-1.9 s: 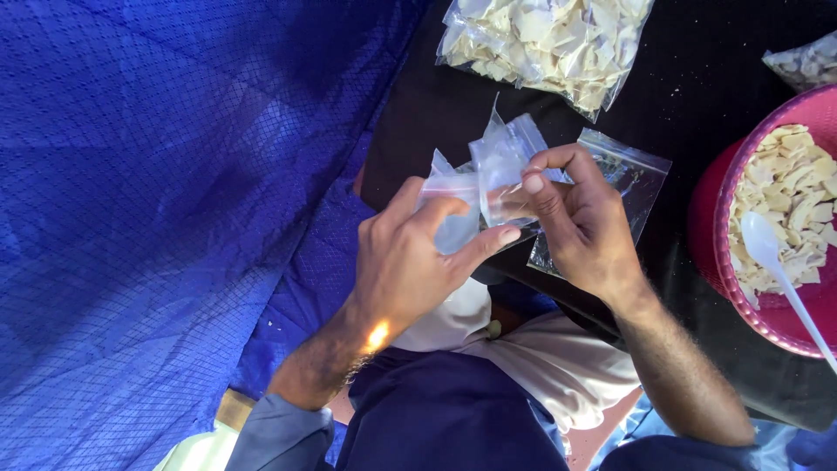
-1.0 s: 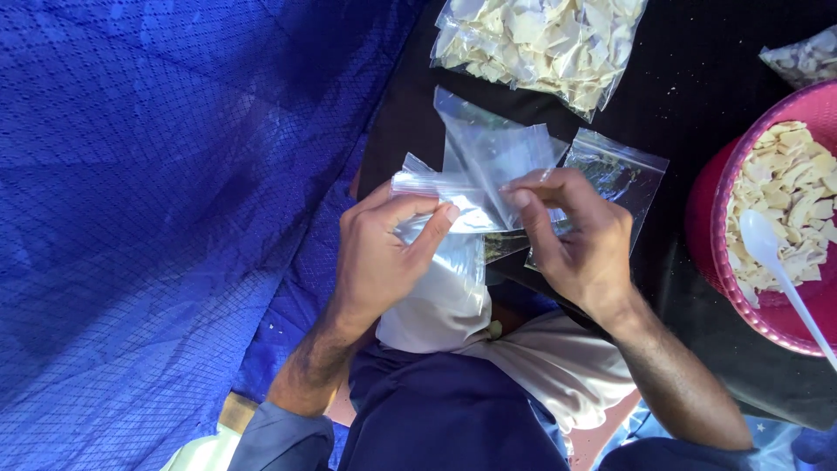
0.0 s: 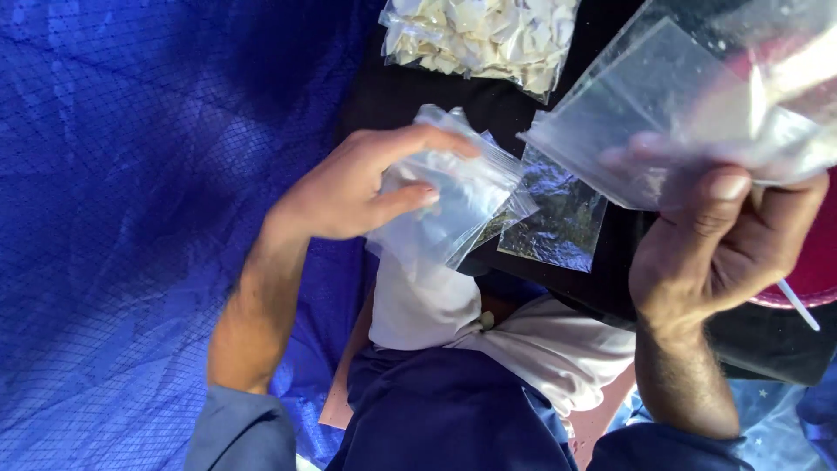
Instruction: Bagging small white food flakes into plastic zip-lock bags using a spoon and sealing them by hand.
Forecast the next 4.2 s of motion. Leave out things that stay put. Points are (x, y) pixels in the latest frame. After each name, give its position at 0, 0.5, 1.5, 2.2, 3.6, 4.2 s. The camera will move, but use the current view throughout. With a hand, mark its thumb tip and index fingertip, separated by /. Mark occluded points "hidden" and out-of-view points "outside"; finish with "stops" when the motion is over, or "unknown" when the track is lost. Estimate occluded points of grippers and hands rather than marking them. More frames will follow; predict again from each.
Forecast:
stack of empty zip-lock bags: (447, 196) (458, 204) (464, 206) (416, 173) stops
clear empty zip-lock bag: (680, 105) (722, 133) (715, 158) (719, 147) (606, 256) (558, 206)
clear empty zip-lock bag: hidden hidden hidden hidden (454, 162) (392, 150)
left hand: (432, 204)/(469, 152) (452, 187)/(506, 112) (466, 183)/(477, 141) (438, 147)/(424, 55) (399, 144)/(416, 137) (309, 127)/(327, 122)
right hand: (730, 184)/(748, 140) (750, 207)/(743, 194) (723, 214)/(731, 201) (721, 203)/(709, 190) (707, 258)/(707, 267) (606, 168)/(618, 131)

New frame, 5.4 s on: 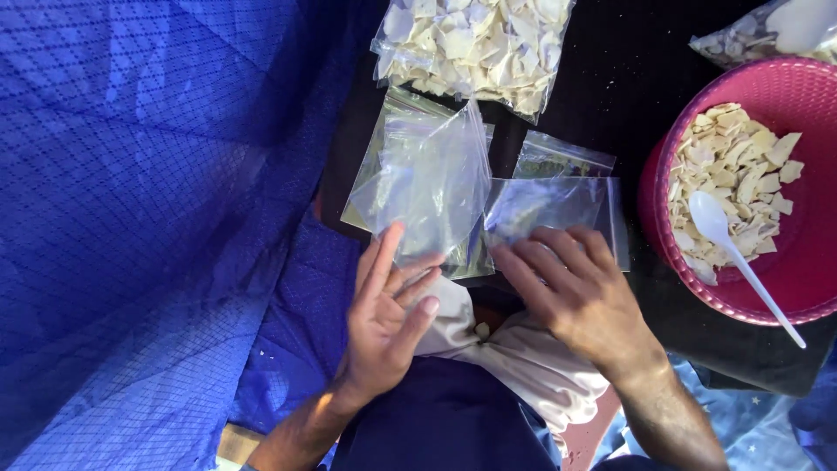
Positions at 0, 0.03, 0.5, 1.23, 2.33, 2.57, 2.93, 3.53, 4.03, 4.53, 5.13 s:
clear empty zip-lock bag: (556, 220) (555, 220) (572, 244) stops
clear empty zip-lock bag: (432, 183) (431, 184) (466, 226) (443, 235) (469, 219) (438, 239) (433, 250) (431, 251) (426, 249) (426, 248) (433, 226)
clear empty zip-lock bag: hidden hidden hidden hidden (416, 258) (415, 266) (430, 264) (429, 263) (428, 260) (424, 265) (421, 295)
left hand: (435, 307)/(394, 231) (435, 311)/(395, 233) (496, 392)/(469, 289) (418, 304)/(424, 304) (423, 315)/(395, 273) (423, 317)/(397, 272) (417, 312)/(410, 288) (429, 314)/(416, 287) (423, 300)/(415, 296) (425, 300)/(417, 296) (434, 339)/(406, 308)
right hand: (515, 269)/(500, 241) (512, 274)/(498, 244) (490, 239)/(499, 177) (465, 218)/(496, 130) (485, 171)/(472, 141) (451, 203)/(430, 177) (463, 209)/(456, 173) (482, 223)/(470, 211) (449, 199)/(441, 165) (436, 210)/(431, 185) (466, 198)/(456, 157)

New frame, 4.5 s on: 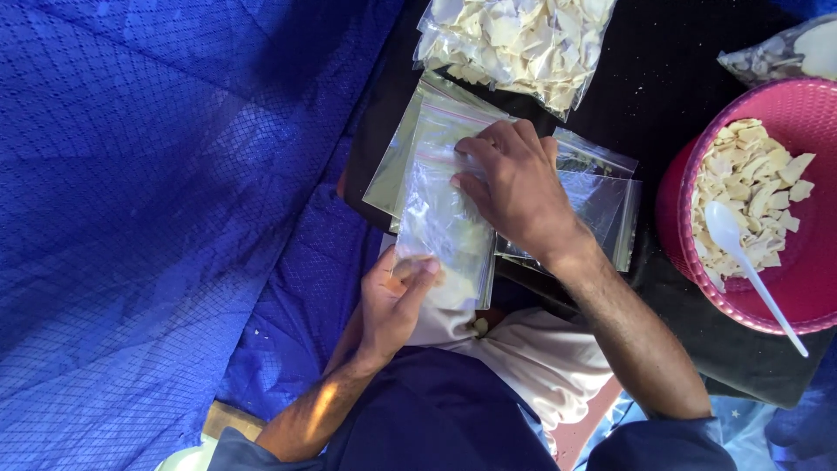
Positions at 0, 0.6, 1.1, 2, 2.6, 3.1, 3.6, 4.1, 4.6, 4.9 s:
clear empty zip-lock bag: (599, 220) (599, 220) (599, 220) (599, 220) (599, 220) (599, 220) (587, 231) (617, 273) (505, 222) (453, 168)
clear empty zip-lock bag: (449, 216) (471, 184) (446, 180) hidden hidden hidden hidden hidden hidden hidden
clear empty zip-lock bag: (445, 233) (439, 261) (273, 278) (460, 199) (442, 173) (466, 173) hidden hidden hidden hidden
left hand: (441, 268)/(433, 263) (448, 306)/(423, 272) (269, 322)/(241, 318) (419, 264)/(411, 252) (423, 216)/(419, 190) (449, 213)/(447, 186) (515, 211)/(527, 171) (568, 235)/(567, 217) (418, 223)/(401, 206) (416, 236)/(419, 213)
right hand: (463, 180)/(461, 153) (508, 159)/(507, 113) (471, 146)/(471, 135) (490, 168)/(477, 94) (452, 106)/(447, 104) (568, 237)/(610, 203) (568, 268)/(611, 245) (570, 296)/(632, 232) (561, 192)/(562, 191) (494, 105)/(504, 106)

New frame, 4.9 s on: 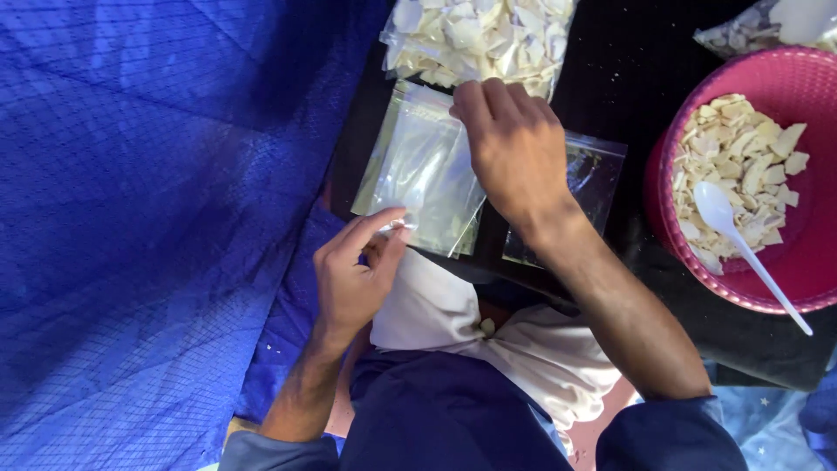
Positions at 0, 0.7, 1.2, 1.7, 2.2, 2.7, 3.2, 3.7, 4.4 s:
clear zip-lock bag with specks: (582, 190) (582, 190) (565, 235) (808, 272) outside outside outside outside (729, 194)
left hand: (405, 239)/(404, 218) (415, 225)/(406, 207) (474, 221)/(466, 191) (671, 191)/(735, 158) (677, 117)/(709, 98) (641, 75)/(628, 82) (642, 93)/(625, 101) (662, 197)/(690, 30) (622, 252)/(710, 202)
right hand: (463, 105)/(471, 104) (559, 135)/(562, 118) (584, 174)/(587, 183) (769, 211)/(805, 196) outside (815, 247)/(805, 234) (763, 280)/(766, 247) (752, 261)/(791, 214) (656, 269)/(663, 234)

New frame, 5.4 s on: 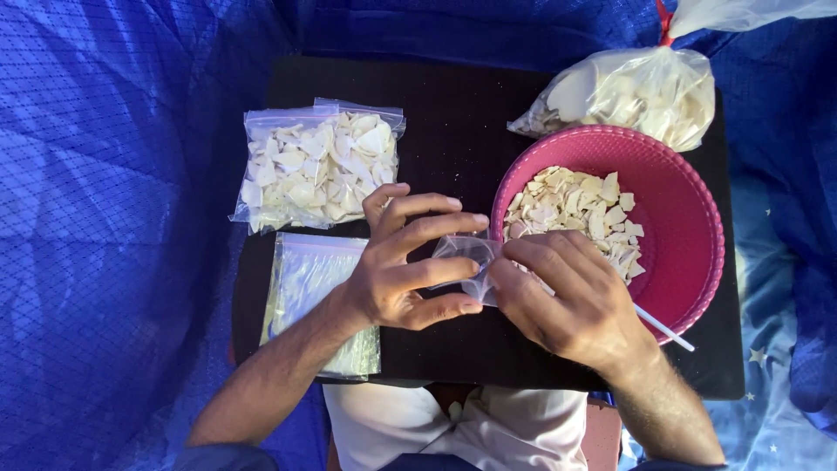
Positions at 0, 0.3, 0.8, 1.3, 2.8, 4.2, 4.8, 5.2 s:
clear zip-lock bag with specks: (468, 264) (467, 246) (469, 256) (476, 233) (509, 237) (505, 223) (519, 209) (526, 202)
left hand: (486, 312)/(475, 275) (493, 310)/(468, 275) (485, 303)/(468, 296) (480, 283)/(474, 268) (430, 250)/(435, 250) (445, 262)/(447, 182) (460, 292)/(453, 186) (453, 254)/(452, 184)
right hand: (493, 278)/(500, 268) (507, 265)/(491, 261) (498, 285)/(485, 256) (497, 276)/(500, 259) (567, 256)/(587, 244) (593, 230)/(593, 230) (619, 205)/(613, 210) (620, 191)/(616, 203)

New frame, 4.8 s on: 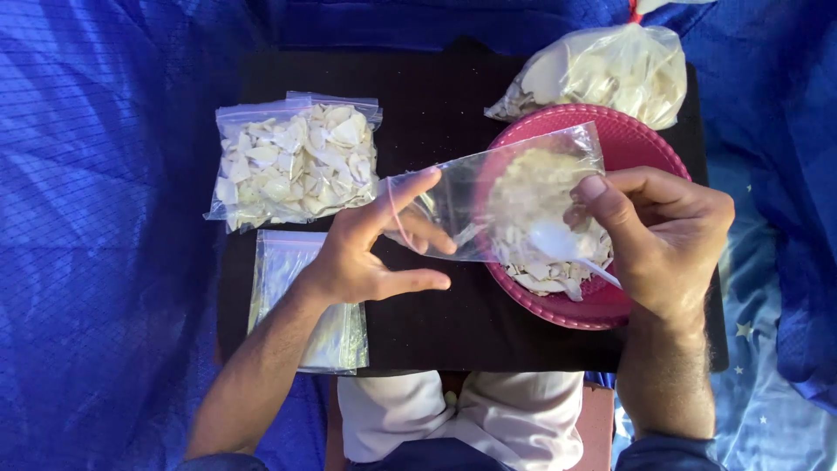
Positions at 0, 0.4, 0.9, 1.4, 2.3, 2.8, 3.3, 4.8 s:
clear zip-lock bag with specks: (494, 196) (501, 189) (495, 166) (437, 202) (435, 241) (443, 243) (470, 257) (442, 234)
left hand: (442, 283)/(427, 176) (435, 246)/(427, 175) (410, 213)/(427, 196) (435, 238)/(433, 231) (423, 252)/(405, 234) (426, 244)/(415, 231) (403, 238)/(397, 204) (469, 290)/(449, 179)
right hand: (591, 187)/(585, 193) (592, 174)/(588, 186) (577, 168)/(607, 151) (432, 263)/(429, 154) (448, 247)/(469, 170) (456, 256)/(465, 209) (501, 226)/(515, 217) (452, 288)/(444, 266)

